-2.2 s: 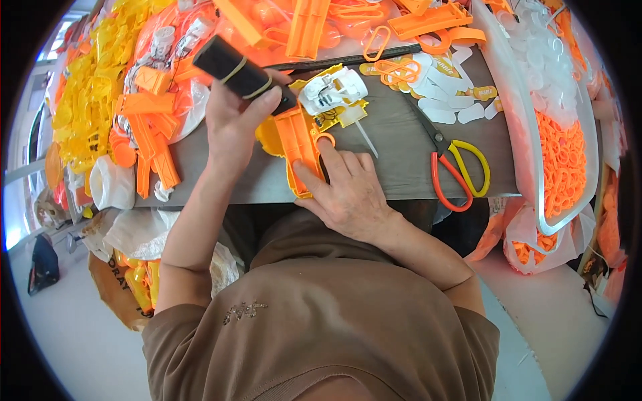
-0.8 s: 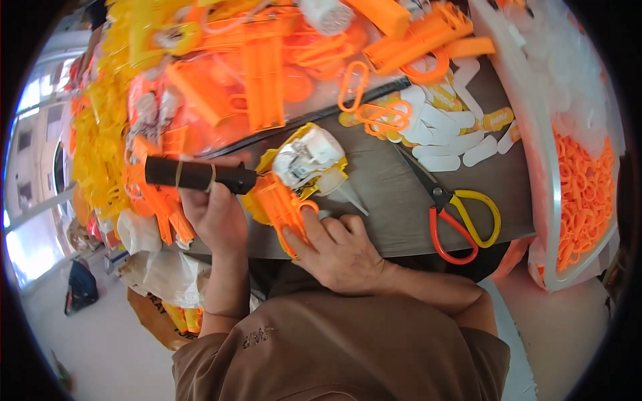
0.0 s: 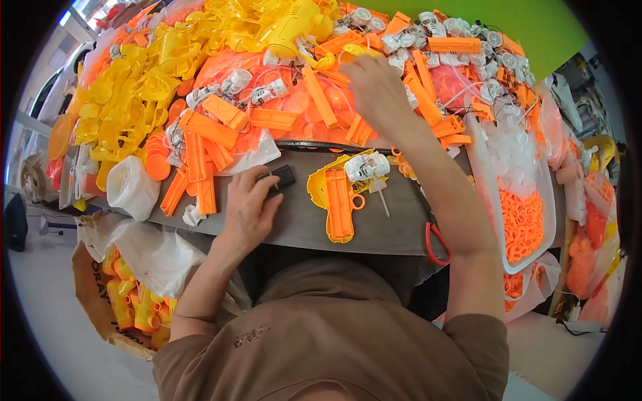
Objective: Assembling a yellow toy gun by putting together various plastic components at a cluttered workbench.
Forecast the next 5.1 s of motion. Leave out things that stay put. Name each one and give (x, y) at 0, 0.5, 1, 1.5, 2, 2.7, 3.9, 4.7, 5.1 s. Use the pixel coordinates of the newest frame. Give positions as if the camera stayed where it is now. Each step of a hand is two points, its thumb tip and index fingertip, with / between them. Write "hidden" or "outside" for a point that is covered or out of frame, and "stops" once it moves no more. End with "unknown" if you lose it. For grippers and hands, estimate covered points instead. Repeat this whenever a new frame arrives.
black battery pack with rubber bands: (275, 180) (263, 191) stops
yellow toy gun body with orange grip and white motor: (343, 185) (343, 185) (338, 214) (335, 208) (327, 211) (341, 222) (359, 211) (362, 226) (314, 200)
yellow vented gun shell half: (291, 25) (319, 95) (342, 162) (338, 169) (335, 175) (341, 201) (355, 225) (357, 233) (303, 183)
left hand: (276, 199)/(275, 180) (250, 144)/(226, 113) (341, 201)/(327, 150) (340, 194)/(329, 157) (337, 198)/(329, 159) (340, 231)/(341, 173) (338, 224)/(331, 178) (364, 241)/(360, 208) (310, 219)/(326, 175)
right hand: (353, 84)/(347, 71) (331, 61)/(325, 45) (343, 259)/(342, 240) (380, 204)/(399, 176) (374, 199)/(390, 169) (371, 228)/(399, 179) (368, 254)/(411, 196) (374, 233)/(389, 194) (371, 244)/(385, 197)

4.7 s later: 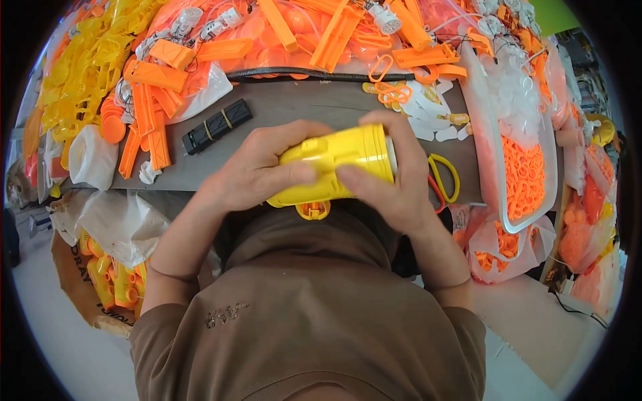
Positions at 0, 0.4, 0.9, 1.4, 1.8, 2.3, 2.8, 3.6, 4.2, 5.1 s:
yellow toy gun body with orange grip and white motor: (331, 165) (271, 138) (253, 172) (253, 151) (251, 170) (253, 182) (256, 145) (242, 127) (212, 115) (213, 118)
yellow vented gun shell half: (331, 175) (264, 123) (226, 179) (225, 167) (233, 185) (239, 191) (243, 142) (227, 127) (199, 118) (201, 119)
left hand: (329, 184)/(326, 143) (258, 158)/(284, 106) (255, 227)/(263, 129) (262, 214)/(282, 99) (229, 243)/(253, 94) (252, 226)/(249, 120) (222, 137)/(244, 90) (212, 116)/(225, 79) (179, 111)/(188, 77) (186, 108)/(195, 79)
right hand: (343, 173)/(362, 124) (342, 188)/(360, 130) (355, 220)/(338, 167) (359, 234)/(359, 165) (339, 241)/(354, 169) (368, 212)/(341, 169) (363, 145)/(347, 124) (519, 279)/(519, 240) (471, 225)/(465, 202) (343, 110)/(343, 100)

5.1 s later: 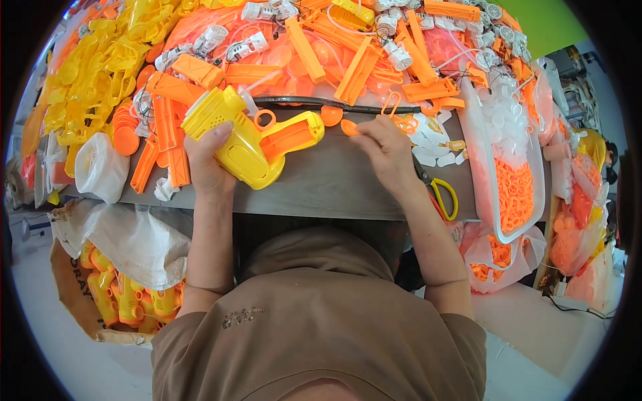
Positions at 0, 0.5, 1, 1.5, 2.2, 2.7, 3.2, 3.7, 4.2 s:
yellow toy gun body with orange grip and white motor: (244, 140) (278, 160) (290, 175) (293, 195) (281, 176) (321, 191) (357, 245) (342, 225) (334, 220)
yellow vented gun shell half: (232, 140) (265, 159) (278, 174) (282, 192) (269, 170) (312, 188) (357, 278) (331, 252) (324, 246)
orange rounded end cap: (349, 127) (363, 167) (369, 186) (377, 226) (340, 187) (381, 218) hidden hidden hidden
left hand: (219, 128)/(225, 100) (251, 143)/(264, 112) (267, 170)/(287, 129) (269, 194)/(294, 143) (253, 160)/(270, 130) (315, 189)/(320, 141) (357, 295)/(374, 215) (346, 271)/(353, 190) (342, 263)/(345, 187)
right hand: (359, 139)/(360, 130) (365, 173)/(357, 156) (375, 185)/(360, 175) (376, 234)/(364, 214) (490, 173)/(492, 165) (397, 157)/(398, 150) (292, 168)/(286, 152) (348, 146)/(349, 119) (342, 146)/(345, 114)

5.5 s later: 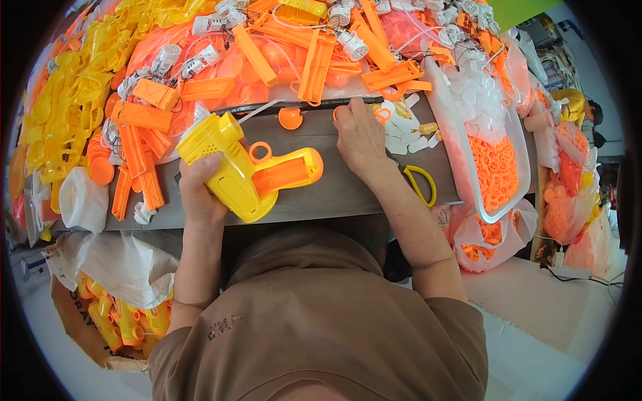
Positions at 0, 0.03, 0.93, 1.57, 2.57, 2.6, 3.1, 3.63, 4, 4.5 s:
yellow toy gun body with orange grip and white motor: (239, 172) (239, 171) (284, 196) (293, 199) (279, 185) (280, 184) (287, 191) (275, 184) (267, 177) (278, 200)
yellow vented gun shell half: (227, 170) (227, 169) (279, 196) (292, 204) (275, 188) (276, 187) (282, 194) (271, 184) (263, 178) (275, 208)
small orange collar ring: (339, 115) (338, 115) (322, 169) (327, 175) (316, 157) (317, 156) (322, 169) (304, 158) (295, 149) (303, 160)
left hand: (213, 159)/(225, 125) (213, 158)/(225, 124) (294, 198)/(290, 154) (310, 213)/(293, 158) (298, 200)/(290, 136) (298, 199)/(290, 134) (299, 200)/(296, 154) (281, 188)/(284, 140) (274, 177)/(273, 126) (309, 198)/(303, 164)
right hand: (338, 124)/(342, 116) (338, 125)/(341, 118) (321, 193)/(313, 126) (324, 192)/(327, 143) (309, 183)/(315, 166) (309, 180)/(316, 165) (320, 185)/(315, 170) (327, 101)/(330, 91) (314, 119)/(313, 104) (265, 166)/(268, 153)

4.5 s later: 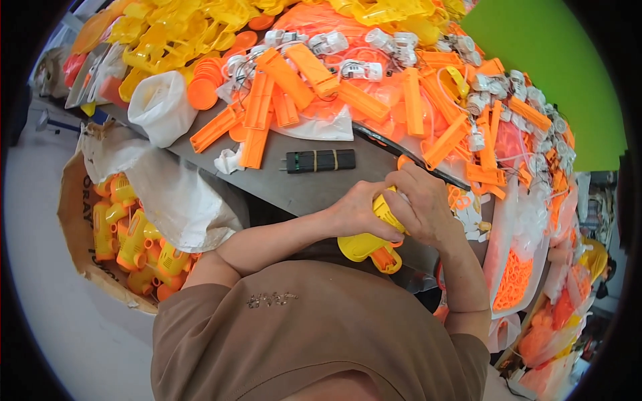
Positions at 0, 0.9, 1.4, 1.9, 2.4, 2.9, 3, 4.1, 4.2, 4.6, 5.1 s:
yellow toy gun body with orange grip and white motor: (373, 229) (376, 227) (379, 220) (393, 225) (418, 236) (413, 238) (413, 238) (399, 249) (397, 254) (395, 263) (390, 261)
yellow vented gun shell half: (367, 233) (373, 225) (376, 217) (390, 223) (415, 235) (411, 237) (410, 237) (397, 249) (394, 253) (393, 262) (389, 261)
small orange collar ring: (406, 208) (404, 224) (404, 213) (419, 221) (446, 243) (439, 249) (440, 249) (428, 250) (424, 255) (415, 270) (421, 267)
wide orange muzzle ring: (493, 190) (493, 190) (493, 190) (490, 193) (447, 213) (443, 213) (444, 214) (420, 218) (417, 223) (414, 238) (409, 239)
left hand: (397, 239)/(401, 209) (385, 237)/(396, 205) (384, 217)/(396, 190) (401, 229)/(411, 192) (431, 254)/(445, 186) (427, 252)/(442, 190) (426, 252)/(441, 193) (412, 253)/(421, 229) (407, 258)/(417, 234) (406, 272)/(415, 217) (400, 269)/(408, 225)
right hand: (385, 200)/(389, 190) (424, 211)/(425, 188) (477, 197)/(488, 191) (494, 204)/(502, 188) (463, 228)/(463, 202) (450, 251)/(441, 195) (450, 246)/(446, 191) (424, 211)/(410, 202) (420, 217)/(406, 210) (424, 234)/(423, 199) (401, 260)/(418, 239)

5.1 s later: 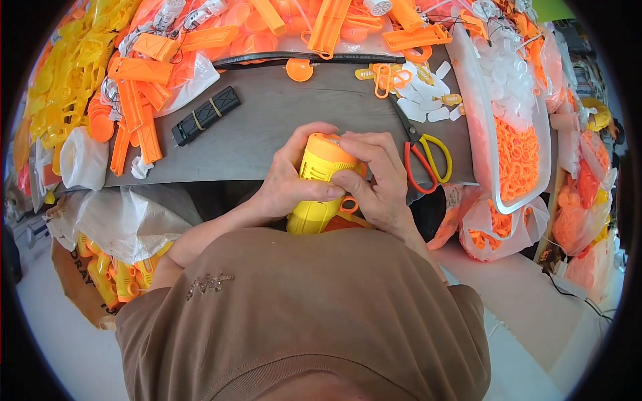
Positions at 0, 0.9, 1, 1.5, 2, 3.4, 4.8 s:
yellow toy gun body with orange grip and white motor: (321, 185) (324, 147) (326, 147) (307, 140) (303, 151) (298, 155) (310, 155)
yellow vented gun shell half: (319, 185) (328, 146) (330, 144) (314, 134) (304, 148) (300, 152) (314, 157)
small orange collar ring: (364, 178) (368, 168) (369, 167) (343, 161) (342, 166) (339, 172) (345, 172)
wide orange muzzle ring: (332, 149) (392, 114) (393, 113) (373, 109) (359, 121) (357, 129) (351, 130)
left hand: (337, 190)/(333, 132) (313, 156)/(300, 116) (316, 155)/(302, 117) (284, 140)/(281, 107) (179, 86)/(177, 70) (183, 91)/(177, 80) (296, 152)/(294, 119)
right hand: (333, 179)/(343, 144) (400, 115)/(376, 94) (402, 111)/(374, 97) (382, 108)/(362, 94) (357, 115)/(345, 104) (355, 124)/(341, 109) (342, 131)/(339, 110)

